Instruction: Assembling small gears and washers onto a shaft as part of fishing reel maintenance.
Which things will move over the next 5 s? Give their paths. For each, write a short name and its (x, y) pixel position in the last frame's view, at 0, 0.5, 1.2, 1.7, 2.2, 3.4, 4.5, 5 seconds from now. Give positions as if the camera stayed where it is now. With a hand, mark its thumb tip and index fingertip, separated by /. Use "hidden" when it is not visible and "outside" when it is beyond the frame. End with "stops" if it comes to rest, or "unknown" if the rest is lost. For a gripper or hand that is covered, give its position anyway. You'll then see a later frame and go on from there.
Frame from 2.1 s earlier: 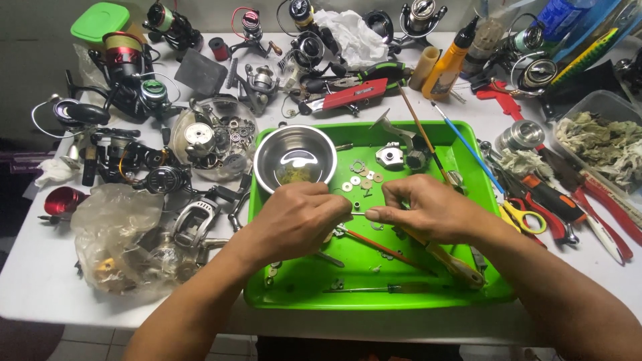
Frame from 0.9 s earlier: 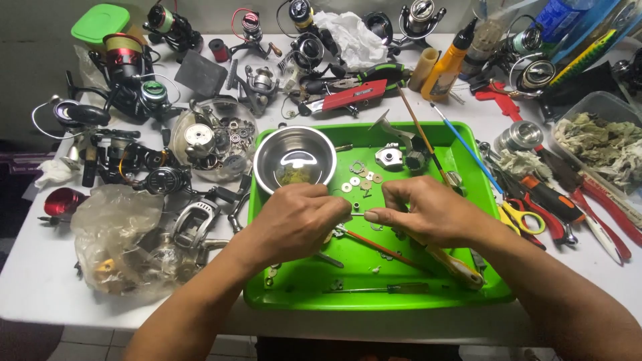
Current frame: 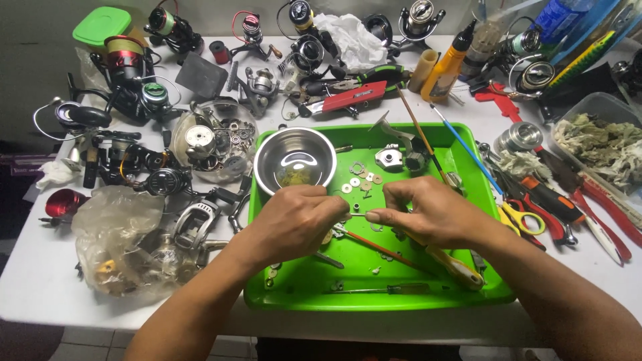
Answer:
thin metal shaft: (357, 215) (360, 212) (359, 215) (359, 211) (359, 211) (360, 213) (372, 220) (366, 206)
left hand: (344, 208)/(335, 220) (344, 207)/(338, 215) (346, 212)/(340, 219) (342, 209)/(335, 214) (340, 210)/(335, 212) (342, 206)/(334, 217) (358, 239)/(369, 232) (357, 235)/(360, 232)
right hand: (372, 212)/(391, 222) (377, 211)/(396, 220) (373, 214)/(395, 221) (379, 208)/(393, 217) (379, 208)/(392, 217) (380, 213)/(395, 221) (391, 194)/(382, 198) (399, 191)/(395, 177)

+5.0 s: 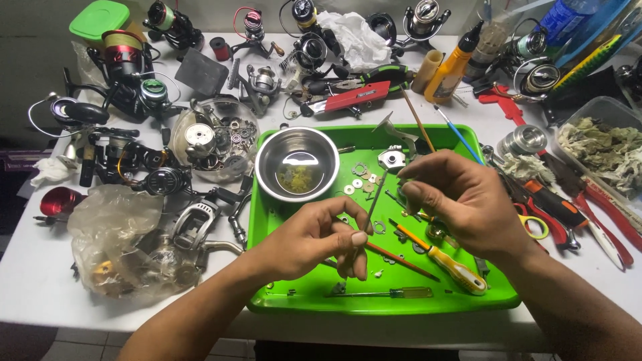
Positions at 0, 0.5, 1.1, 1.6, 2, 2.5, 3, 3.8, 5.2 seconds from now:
right hand: (406, 194)/(402, 179) (381, 213)/(374, 203) (382, 200)/(380, 171) (373, 210)/(371, 188) (374, 216)/(375, 190) (372, 218)/(376, 191) (372, 215)/(374, 190) (394, 196)/(388, 182) (387, 196)/(386, 194)

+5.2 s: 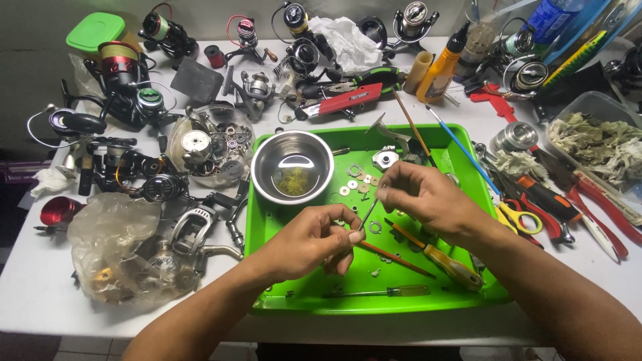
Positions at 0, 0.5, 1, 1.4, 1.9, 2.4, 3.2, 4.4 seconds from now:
thin metal shaft: (366, 218) (364, 219) (367, 219) (366, 220) (373, 206) (369, 207) stops
left hand: (360, 239)/(364, 238) (360, 240)/(362, 240) (360, 245)/(363, 244) (362, 244)/(364, 244) (372, 219)/(378, 218) (372, 218)/(374, 212) (372, 226)/(376, 221) (370, 218)/(376, 217)
right hand: (380, 196)/(379, 194) (375, 202)/(375, 196) (379, 189)/(377, 197) (378, 199)/(376, 198) (385, 185)/(374, 192) (384, 188)/(374, 179) (379, 193)/(375, 196) (373, 204)/(370, 200)

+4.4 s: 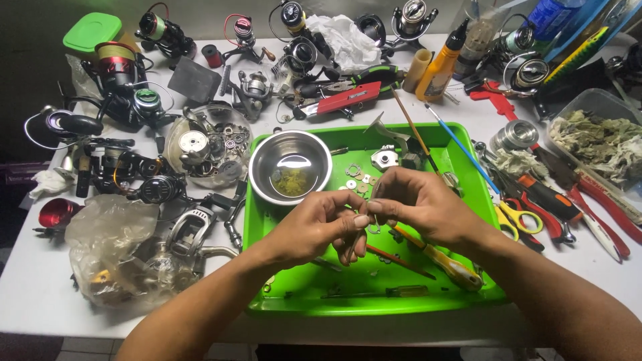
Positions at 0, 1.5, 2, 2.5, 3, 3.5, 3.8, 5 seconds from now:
right hand: (371, 206)/(368, 201) (377, 194)/(374, 200) (389, 176)/(382, 174) (381, 196)/(373, 185) (379, 196)/(374, 175) (391, 182)/(385, 171) (375, 204)/(370, 186) (369, 190)/(367, 192)

